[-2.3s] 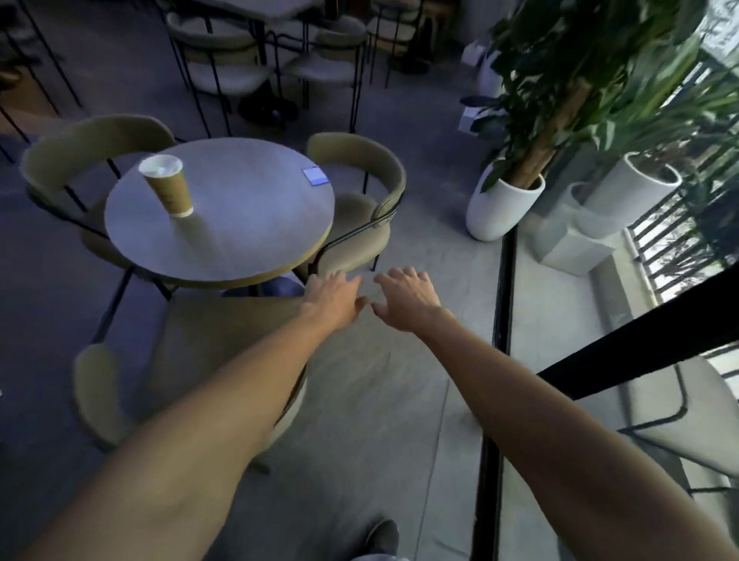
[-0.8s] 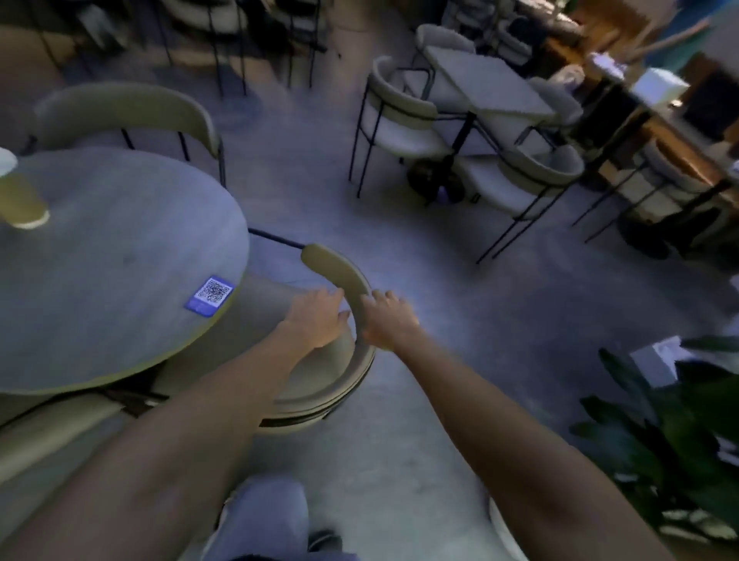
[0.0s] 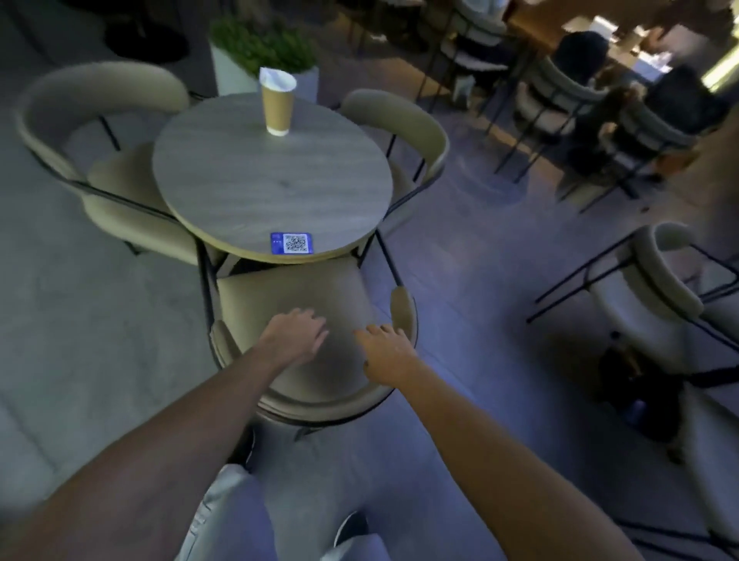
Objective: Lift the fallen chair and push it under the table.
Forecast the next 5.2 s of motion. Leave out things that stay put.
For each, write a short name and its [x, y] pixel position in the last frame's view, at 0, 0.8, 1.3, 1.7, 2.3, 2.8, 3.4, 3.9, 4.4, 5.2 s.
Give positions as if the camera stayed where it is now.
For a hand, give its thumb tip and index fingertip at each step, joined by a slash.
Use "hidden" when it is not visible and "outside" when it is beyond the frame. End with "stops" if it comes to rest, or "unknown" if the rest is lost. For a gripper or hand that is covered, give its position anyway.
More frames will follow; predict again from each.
beige padded armchair with black frame: [306, 330] [316, 343] [316, 350] [316, 360] [316, 362] [317, 365] [331, 358] stops
left hand: [326, 330]/[320, 326] [320, 422]/[308, 402] [311, 436]/[304, 425] [310, 454]/[305, 436] [312, 460]/[305, 443] [325, 456]/[314, 430] [406, 344]/[392, 323] [496, 254]/[474, 242] [500, 173]/[481, 169] [454, 109]/[440, 111]
right hand: [368, 362]/[361, 337] [360, 420]/[354, 379] [372, 418]/[360, 406] [372, 433]/[362, 419] [376, 433]/[363, 423] [372, 443]/[364, 426] [416, 349]/[415, 320] [504, 258]/[496, 237] [511, 175]/[502, 157] [461, 96]/[443, 88]

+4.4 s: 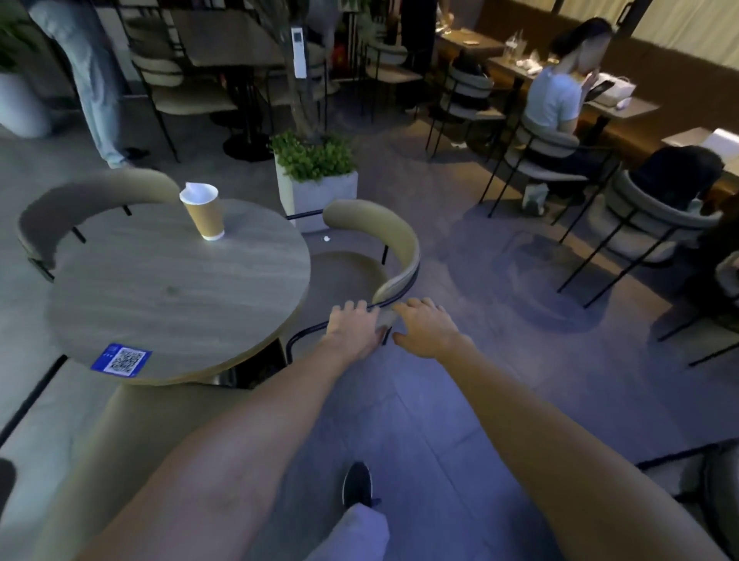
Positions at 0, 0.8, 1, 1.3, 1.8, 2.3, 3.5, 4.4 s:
beige padded armchair with black frame: [352, 272] [352, 272] [352, 272] [352, 272] [352, 272] [354, 269] [358, 271] [342, 245]
left hand: [382, 326]/[370, 314] [407, 231]/[393, 232] [403, 231]/[388, 234] [387, 233]/[375, 244] [411, 232]/[405, 246] [420, 243]/[409, 248] [422, 236]/[416, 245] [339, 159]/[330, 169]
right hand: [394, 334]/[397, 305] [416, 218]/[399, 208] [407, 221]/[388, 215] [392, 229]/[372, 228] [402, 220]/[389, 231] [406, 225]/[396, 230] [413, 223]/[403, 229] [340, 159]/[325, 161]

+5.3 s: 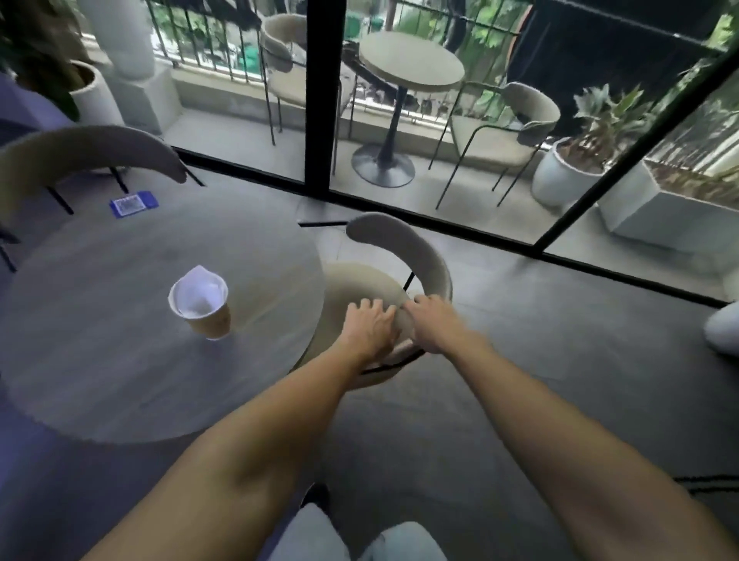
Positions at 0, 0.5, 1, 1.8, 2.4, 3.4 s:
left hand: [396, 329]/[388, 312] [411, 248]/[393, 243] [445, 278]/[428, 286] [449, 293]/[437, 289] [451, 295]/[437, 289] [458, 295]/[443, 289]
right hand: [411, 330]/[407, 311] [418, 248]/[403, 240] [446, 269]/[426, 269] [442, 257]/[431, 265] [441, 258]/[435, 266] [444, 258]/[440, 266]

